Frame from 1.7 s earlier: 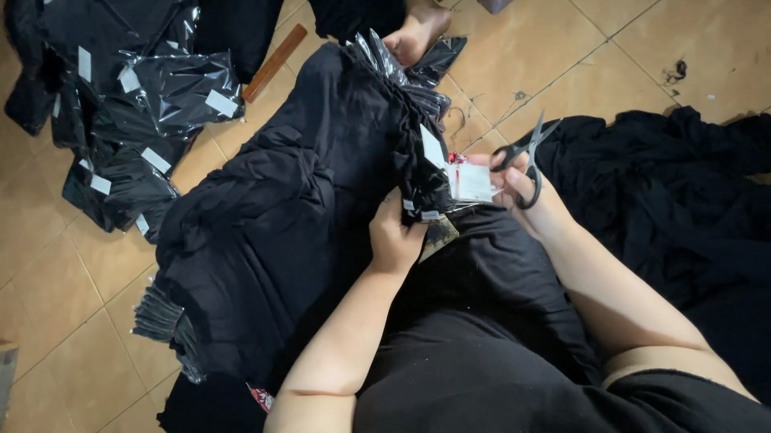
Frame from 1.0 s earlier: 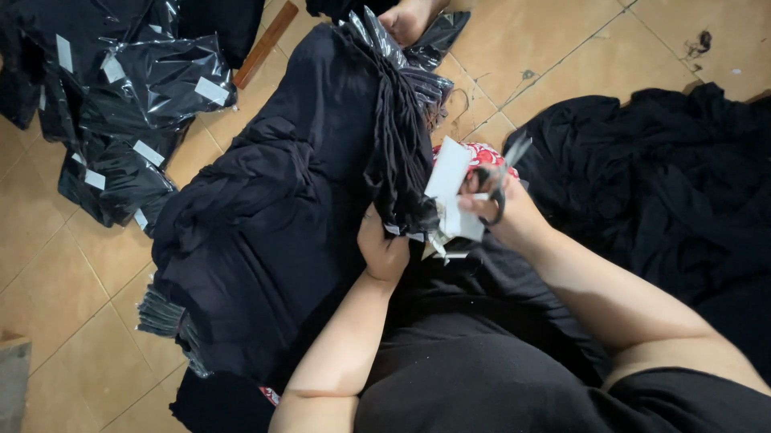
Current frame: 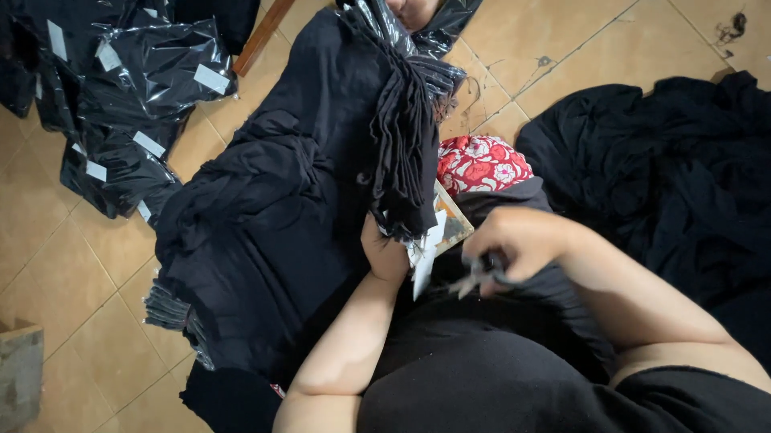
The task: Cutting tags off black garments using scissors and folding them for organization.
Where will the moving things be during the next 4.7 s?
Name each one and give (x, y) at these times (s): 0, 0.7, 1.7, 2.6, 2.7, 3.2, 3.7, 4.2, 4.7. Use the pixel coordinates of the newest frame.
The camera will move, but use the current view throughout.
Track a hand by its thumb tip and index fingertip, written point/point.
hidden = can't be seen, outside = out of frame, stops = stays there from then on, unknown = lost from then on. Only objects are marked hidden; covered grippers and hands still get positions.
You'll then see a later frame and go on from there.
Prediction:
black-handled scissors: (479, 275) (580, 87) (620, 65) (302, 197) (295, 197) (295, 226) (259, 303) (238, 305) (241, 305)
black long-sleeved shirt: (292, 195) (299, 200) (316, 210) (271, 209) (269, 215) (302, 209) (285, 227) stops
left hand: (414, 219)/(403, 205) (423, 230)/(413, 213) (494, 320)/(525, 309) (183, 357)/(148, 357) (214, 329)/(187, 324) (217, 319)/(218, 321) (184, 344)/(187, 339) stops
right hand: (486, 299)/(488, 274) (533, 93)/(554, 106) (592, 69)/(600, 66) (314, 224)/(303, 217) (308, 213)/(296, 216) (313, 244)/(286, 237) (276, 312)/(266, 287) (254, 311)/(248, 287) (257, 308)/(251, 288)

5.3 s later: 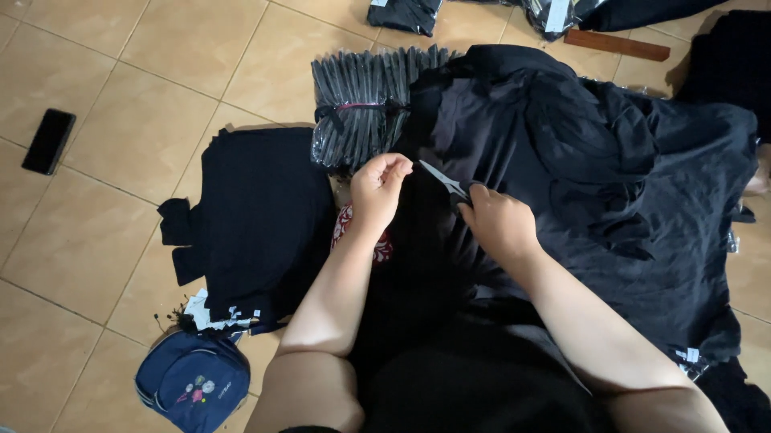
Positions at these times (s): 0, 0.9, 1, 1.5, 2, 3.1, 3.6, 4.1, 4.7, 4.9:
black-handled scissors: (455, 190) (550, 190) (548, 191) (505, 178) (513, 177) (502, 191) (511, 192) (511, 193) (503, 193) (448, 222)
black long-sleeved shirt: (560, 202) (560, 202) (560, 202) (573, 200) (581, 189) (577, 199) (574, 200) (574, 201) (569, 196) (571, 194)
left hand: (411, 162)/(413, 165) (347, 151)/(334, 170) (368, 167)/(334, 161) (443, 219)/(444, 180) (434, 233)/(414, 172) (430, 218)/(444, 218) (421, 209)/(403, 191) (413, 203)/(405, 204) (399, 197)/(399, 200) (403, 193)/(403, 198)
right hand: (465, 206)/(476, 193) (553, 197)/(520, 189) (534, 204)/(519, 194) (488, 196)/(477, 179) (496, 192)/(479, 165) (458, 206)/(480, 189) (468, 200)/(489, 187) (467, 202)/(489, 190) (476, 211)/(512, 179) (460, 248)/(477, 225)

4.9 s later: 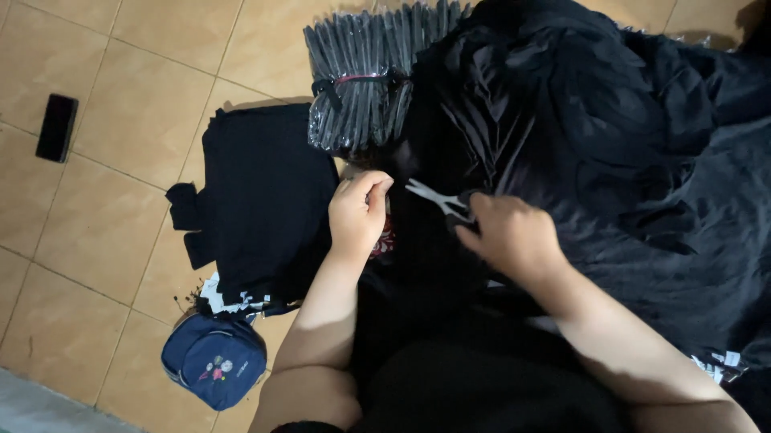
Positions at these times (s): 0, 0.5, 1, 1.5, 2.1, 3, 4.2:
black-handled scissors: (447, 203) (445, 192) (537, 105) (533, 104) (539, 99) outside hidden
black long-sleeved shirt: (584, 166) (582, 163) (591, 164) (603, 138) (605, 139) (568, 190) (582, 217)
left hand: (393, 177)/(393, 182) (384, 177)/(387, 180) (398, 144)/(384, 151) (498, 189)/(494, 197) (501, 193)/(497, 197) (464, 199)/(453, 153) (443, 128)/(446, 84)
right hand: (460, 231)/(479, 205) (460, 209)/(473, 198) (534, 111)/(505, 110) (488, 124)/(508, 111) (499, 119)/(510, 106) outside outside

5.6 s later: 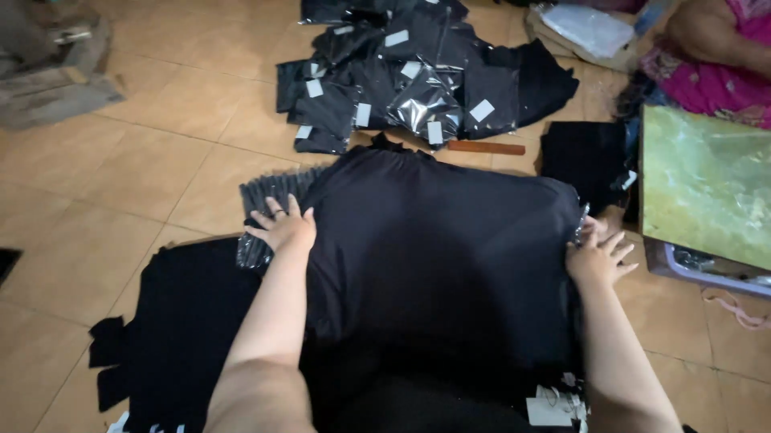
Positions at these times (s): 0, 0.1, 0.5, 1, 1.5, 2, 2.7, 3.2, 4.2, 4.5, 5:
black long-sleeved shirt: (440, 267) (447, 266) (456, 273) (456, 278) (453, 279) (449, 264) (440, 268) (439, 270) (445, 273) (436, 277) (439, 270)
left hand: (306, 209)/(289, 197) (306, 221)/(288, 202) (329, 294)/(318, 290) (324, 305)/(310, 297) (319, 318)/(309, 311) (323, 378)/(310, 371) (291, 348)/(280, 363) (285, 383)/(281, 387) outside outside outside
right hand: (567, 241)/(594, 228) (564, 264)/(594, 246) (574, 338)/(587, 342) (575, 353)/(586, 348) (578, 359)/(592, 339) (604, 378)/(629, 379) (643, 384)/(659, 389) (621, 417)/(621, 401) (593, 395)/(581, 351) outside/(634, 399) (676, 409)/(656, 414)

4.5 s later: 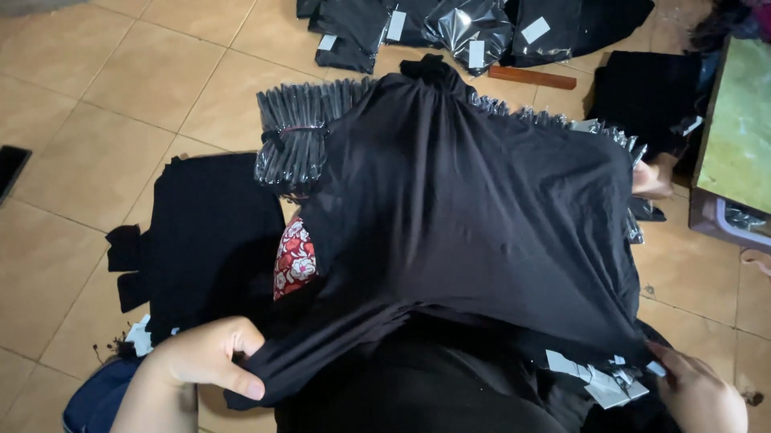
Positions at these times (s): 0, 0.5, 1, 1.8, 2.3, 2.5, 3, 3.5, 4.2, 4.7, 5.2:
black long-sleeved shirt: (464, 216) (472, 208) (488, 214) (468, 222) (474, 190) (472, 188) (471, 202) (469, 214) (464, 208) stops
left hand: (257, 395)/(247, 389) (237, 380)/(235, 375) (180, 351)/(168, 337) (375, 131)/(362, 103) (361, 186)/(351, 188) (361, 170)/(358, 174) (352, 184)/(342, 199) (328, 239)/(320, 242) (334, 223)/(322, 236) (328, 220)/(329, 225) (337, 220)/(324, 225)
right hand: (672, 385)/(652, 345) (706, 359)/(682, 362) (767, 431)/outside (711, 225)/(677, 221) (609, 220)/(612, 234) (578, 231)/(605, 232) (628, 230)/(623, 240) (633, 294)/(631, 284) (658, 280)/(670, 284) (681, 320)/(675, 315) (646, 280)/(635, 285)

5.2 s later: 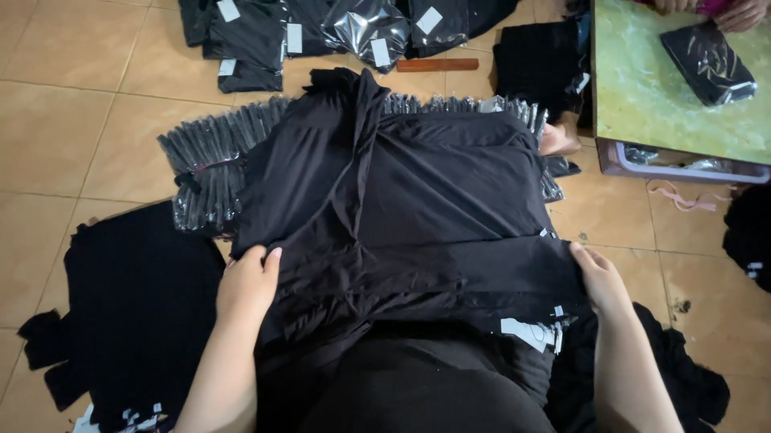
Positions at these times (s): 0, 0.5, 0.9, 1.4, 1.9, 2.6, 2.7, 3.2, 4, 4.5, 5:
black long-sleeved shirt: (404, 216) (411, 222) (416, 217) (412, 216) (406, 218) (395, 220) (403, 223) (394, 224) (393, 217) (407, 195) (415, 201)
left hand: (276, 255)/(264, 261) (276, 261)/(270, 272) (260, 259)/(262, 258) (283, 271)/(267, 271) (273, 258)/(259, 256) (325, 249)/(325, 210) (326, 244)/(321, 206) (317, 242)/(286, 205) (300, 252)/(295, 247) (289, 264)/(296, 256) (415, 255)/(425, 210)
right hand: (579, 247)/(572, 252) (600, 261)/(582, 264) (611, 254)/(610, 259) (590, 264)/(586, 266) (577, 263)/(578, 265) (458, 220)/(436, 205) (404, 208)/(394, 201) (397, 95)/(400, 95) (530, 88)/(532, 78) (596, 242)/(582, 234) (558, 225)/(559, 226)

